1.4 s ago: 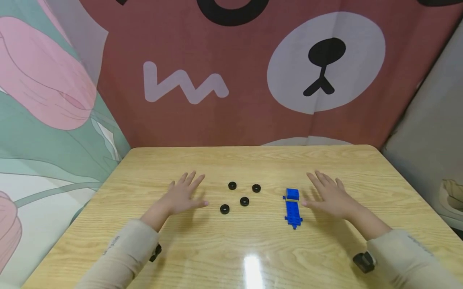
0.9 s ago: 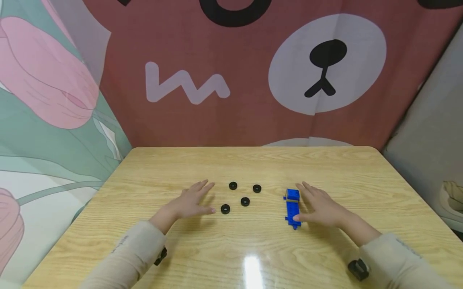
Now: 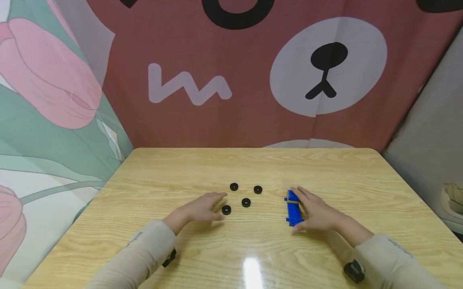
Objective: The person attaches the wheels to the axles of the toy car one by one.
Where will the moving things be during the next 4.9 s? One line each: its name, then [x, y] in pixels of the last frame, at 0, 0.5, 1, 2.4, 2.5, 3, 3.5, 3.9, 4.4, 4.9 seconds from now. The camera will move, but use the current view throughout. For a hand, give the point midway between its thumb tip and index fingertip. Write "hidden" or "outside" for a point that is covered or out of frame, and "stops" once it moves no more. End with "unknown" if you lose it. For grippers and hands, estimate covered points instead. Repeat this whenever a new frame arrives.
blue and yellow toy car body: [294, 210] [294, 209] [294, 209] [292, 205] [292, 204] [286, 203] [283, 203] stops
black toy wheel: [226, 210] [226, 210] [226, 209] [226, 209] [227, 208] [231, 201] [238, 201] [244, 200] [246, 198] [253, 199]
left hand: [228, 205] [230, 208] [229, 210] [229, 210] [230, 210] [235, 202] [241, 203] [247, 202] [250, 200] [256, 201]
right hand: [294, 208] [294, 209] [294, 210] [293, 204] [292, 204] [288, 203] [286, 202] stops

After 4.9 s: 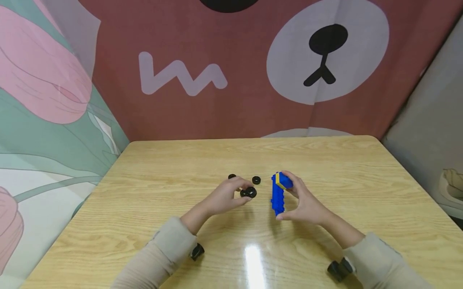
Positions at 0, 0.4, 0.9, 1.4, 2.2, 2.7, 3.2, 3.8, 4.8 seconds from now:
blue and yellow toy car body: [279, 194] [276, 193] [275, 193] [274, 191] [275, 185] [274, 181] stops
black toy wheel: [251, 192] [257, 195] [263, 196] [266, 196] stops
left hand: [254, 193] [261, 196] [268, 198] [270, 198] [271, 196] [271, 195] [271, 191] stops
right hand: [282, 194] [280, 193] [279, 192] [280, 190] [281, 186] [283, 178] stops

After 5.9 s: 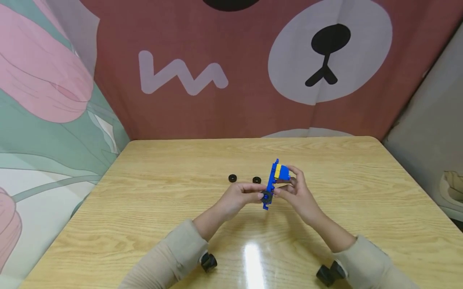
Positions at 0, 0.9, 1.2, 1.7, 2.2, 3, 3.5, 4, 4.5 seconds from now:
blue and yellow toy car body: [273, 182] [273, 187] [275, 187] [275, 190] [274, 194] [275, 199] [275, 199] stops
black toy wheel: [267, 197] [264, 201] [267, 200] [267, 203] [268, 208] [270, 213] [270, 213] stops
left hand: [267, 192] [262, 197] [257, 194] [246, 188] [246, 192] [249, 198] [249, 200] [251, 196] [254, 189]
right hand: [283, 177] [286, 178] [290, 179] [289, 180] [288, 183] [288, 186] [288, 185] [287, 184] [284, 184]

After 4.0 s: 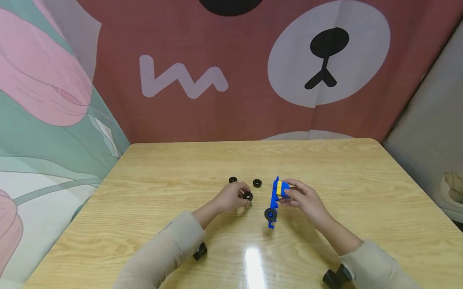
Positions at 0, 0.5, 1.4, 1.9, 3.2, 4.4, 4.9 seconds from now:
black toy wheel: [271, 214] [267, 214] [264, 218] stops
black toy wheel: [248, 196] [250, 188] [262, 189] [265, 189] [271, 191] stops
left hand: [252, 198] [254, 190] [266, 190] [270, 189] [273, 187] [269, 187] [270, 186]
right hand: [287, 186] [284, 186] [278, 188] stops

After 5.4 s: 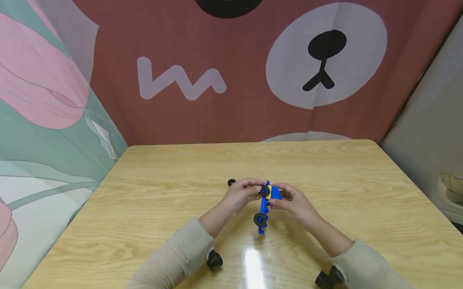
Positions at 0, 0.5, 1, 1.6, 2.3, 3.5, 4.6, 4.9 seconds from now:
blue and yellow toy car body: [265, 206] [265, 205] [265, 207] [264, 209] [263, 208] [246, 193] [242, 189] [240, 187]
black toy wheel: [260, 219] [258, 218] [258, 219] [256, 218] [254, 218] [235, 199] [229, 194] [226, 192]
black toy wheel: [264, 191] [260, 190] [257, 192] [255, 195] [254, 195] [238, 188] hidden hidden
left hand: [264, 186] [261, 185] [265, 193] [265, 204] [265, 204] [244, 187] [240, 182] [237, 180]
right hand: [272, 194] [275, 193] [273, 193] [270, 194] [268, 193] [269, 188] [257, 186] [257, 186]

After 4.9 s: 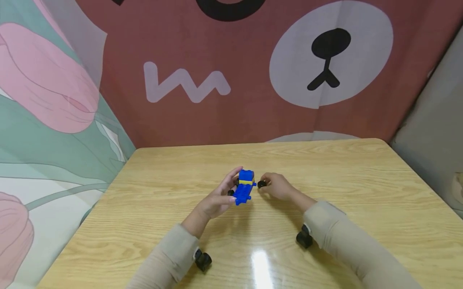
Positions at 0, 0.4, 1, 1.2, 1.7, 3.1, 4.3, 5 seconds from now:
blue and yellow toy car body: [245, 187] [243, 184] [241, 182] [240, 182] [240, 183] [255, 201] [253, 201] [252, 205]
black toy wheel: [231, 193] [230, 190] [226, 188] [224, 186] [225, 188] [255, 215] [251, 214] [252, 221]
black toy wheel: [262, 185] [262, 180] [263, 176] [263, 177] [260, 177] [260, 183] [255, 185] [253, 187]
left hand: [241, 180] [240, 178] [236, 176] [235, 176] [239, 179] [255, 179] [254, 182] [255, 189]

